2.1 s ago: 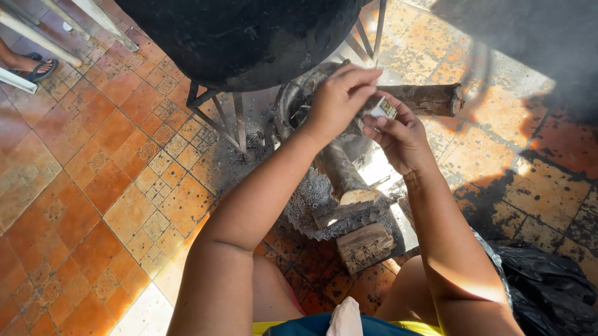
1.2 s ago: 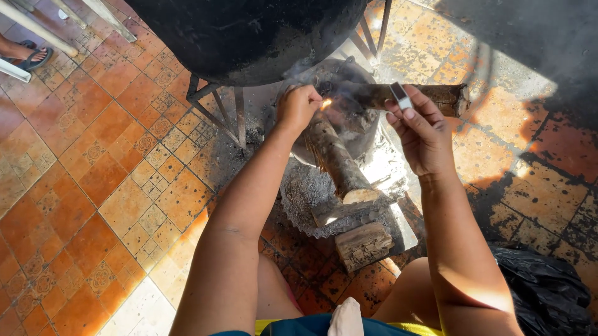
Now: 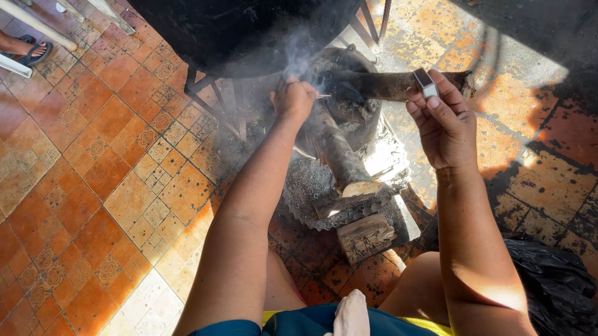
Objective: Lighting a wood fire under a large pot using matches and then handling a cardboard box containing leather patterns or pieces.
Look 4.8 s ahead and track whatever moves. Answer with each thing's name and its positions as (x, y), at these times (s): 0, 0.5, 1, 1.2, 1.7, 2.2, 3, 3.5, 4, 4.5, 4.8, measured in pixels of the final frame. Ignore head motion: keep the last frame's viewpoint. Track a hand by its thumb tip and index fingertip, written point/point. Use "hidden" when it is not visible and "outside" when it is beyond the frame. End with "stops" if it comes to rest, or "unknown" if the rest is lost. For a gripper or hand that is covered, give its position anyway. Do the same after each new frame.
small matchbox: (425, 83) (425, 84) (426, 84) (426, 83) (438, 98) hidden hidden hidden (347, 42) stops
wooden matchstick: (324, 96) (327, 97) (328, 96) (328, 96) (325, 95) (328, 86) (327, 82) stops
charred black kindling strip: hidden hidden hidden hidden hidden hidden (351, 67) (341, 62) stops
left hand: (316, 93)/(316, 96) (317, 93)/(315, 96) (317, 94)/(316, 96) (317, 93)/(316, 96) (316, 93)/(315, 95) (317, 86)/(316, 88) (317, 81)/(316, 83) stops
right hand: (430, 99)/(432, 74) (429, 99)/(430, 74) (430, 100)/(431, 74) (431, 99)/(432, 75) (459, 94)/(435, 93) (374, 98)/(381, 96) (371, 57)/(371, 65) (350, 40)/(351, 43) (341, 47)/(346, 44) stops

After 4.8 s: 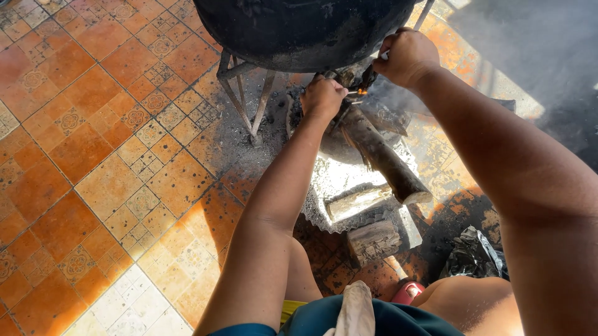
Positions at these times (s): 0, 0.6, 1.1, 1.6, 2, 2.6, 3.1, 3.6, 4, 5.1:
left hand: (346, 89)/(343, 92) (345, 88)/(342, 92) (347, 89)/(342, 94) (346, 87)/(341, 94) (345, 89)/(342, 95) (344, 90)/(344, 94) (346, 88)/(341, 92) (346, 88)/(341, 92) (344, 86)/(342, 90) (279, 128)/(278, 127)

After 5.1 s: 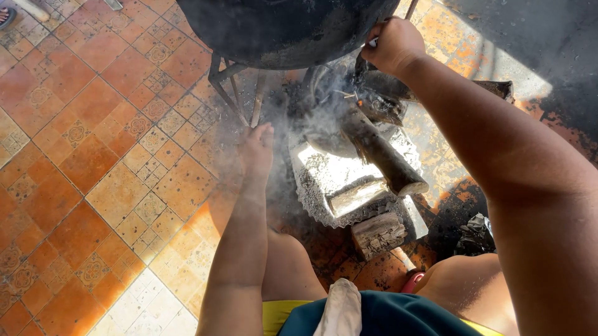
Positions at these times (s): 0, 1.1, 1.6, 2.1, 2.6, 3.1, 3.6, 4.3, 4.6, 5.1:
small matchbox: (373, 42) (370, 68) (373, 66) (376, 67) (378, 67) (378, 66) (373, 64) (370, 64) (372, 64) (380, 54)
charred black kindling strip: (360, 67) (362, 89) (363, 87) (364, 86) (366, 85) (365, 86) (362, 83) (359, 83) (360, 83) (364, 74)
right hand: (370, 48)/(367, 50) (366, 73)/(366, 76) (370, 72)/(372, 73) (372, 72)/(374, 72) (377, 72)/(375, 72) (375, 73)/(375, 74) (368, 70)/(369, 72) (364, 69)/(367, 69) (367, 69)/(365, 71) (371, 59)/(372, 59)

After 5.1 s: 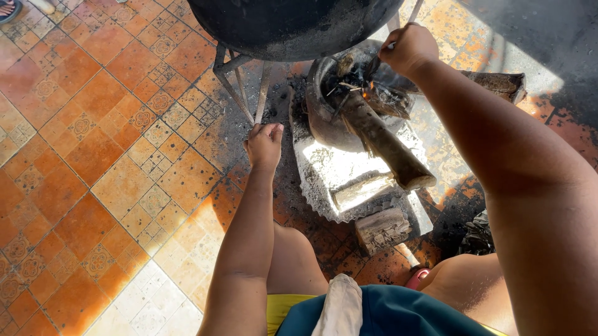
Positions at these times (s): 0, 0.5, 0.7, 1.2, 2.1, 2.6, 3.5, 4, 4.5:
small matchbox: (390, 46) (393, 46) (380, 47) (369, 53) (597, 127) (596, 130) (552, 149) hidden hidden
black plastic bag: (478, 233) (478, 233) (478, 233) (478, 233) (478, 233) (478, 233) (478, 233) (539, 255) (527, 192)
charred black kindling strip: (373, 66) (374, 68) (366, 69) (354, 74) (335, 81) (330, 86) hidden hidden hidden
left hand: (280, 127)/(279, 127) (280, 127)/(279, 128) (295, 115)/(295, 111) (355, 65)/(357, 62) (329, 74)/(325, 73) (320, 81)/(317, 79) (327, 193)/(320, 196) (333, 202)/(325, 206) (326, 196)/(318, 201)
right hand: (381, 51)/(381, 51) (382, 53)/(382, 53) (368, 54)/(372, 52) (362, 52)/(362, 51) (584, 102)/(594, 92) (586, 102)/(593, 96) (535, 155)/(526, 146) (503, 248)/(498, 245) (577, 156)/(571, 153)

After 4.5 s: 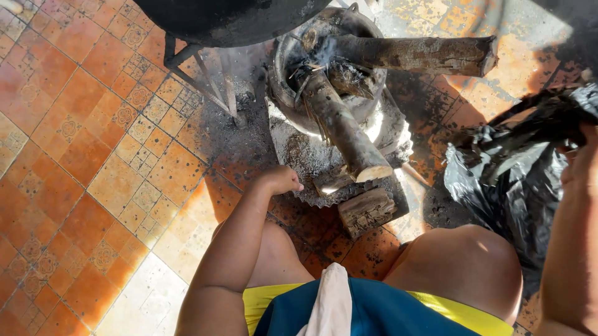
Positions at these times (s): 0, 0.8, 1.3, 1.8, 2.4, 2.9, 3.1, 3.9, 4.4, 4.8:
small matchbox: hidden hidden hidden hidden (483, 138) (412, 123) (403, 122) (385, 152) (365, 161) (346, 170)
black plastic bag: (514, 168) (471, 177) (472, 176) (480, 175) (485, 181) (514, 187) stops
left hand: (300, 186)/(293, 191) (340, 167)/(357, 138) (322, 161)/(342, 136) (327, 149)/(350, 127) (344, 133)/(355, 124) (317, 150)/(342, 124) (316, 148)/(340, 125) (366, 159)/(376, 148) (354, 169)/(346, 177) (324, 166)/(321, 165)
right hand: (572, 123)/(567, 120) (454, 164)/(463, 167) (451, 171)/(458, 167) (451, 167)/(459, 166) (465, 149)/(481, 129) (428, 118)/(419, 103) (420, 117)/(411, 113) (387, 147)/(395, 147) (363, 160)/(373, 160) (356, 168)/(360, 155)

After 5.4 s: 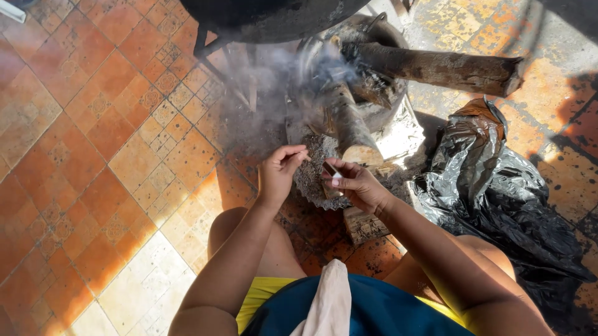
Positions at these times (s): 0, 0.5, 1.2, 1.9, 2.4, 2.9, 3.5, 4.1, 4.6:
small matchbox: (332, 172) (332, 171) (394, 53) (353, 29) (428, 67) (467, 86) (479, 88) (481, 86) (490, 87)
wooden matchstick: (306, 156) (307, 118) (310, 59) (326, 61) (334, 63) (332, 64) stops
left hand: (304, 155)/(304, 145) (292, 137)/(295, 132) (308, 58)/(308, 52) (335, 50)/(337, 46) (331, 58)/(331, 61) (326, 58)/(327, 65) (325, 60)/(324, 66) (325, 61)/(323, 67) (321, 63)/(320, 69)
right hand: (331, 182)/(327, 162) (329, 178)/(326, 160) (397, 69)/(398, 50) (360, 35)/(364, 35) (435, 81)/(432, 59) (475, 101)/(474, 75) (488, 103)/(488, 79) (489, 102)/(489, 78) (502, 99)/(497, 74)

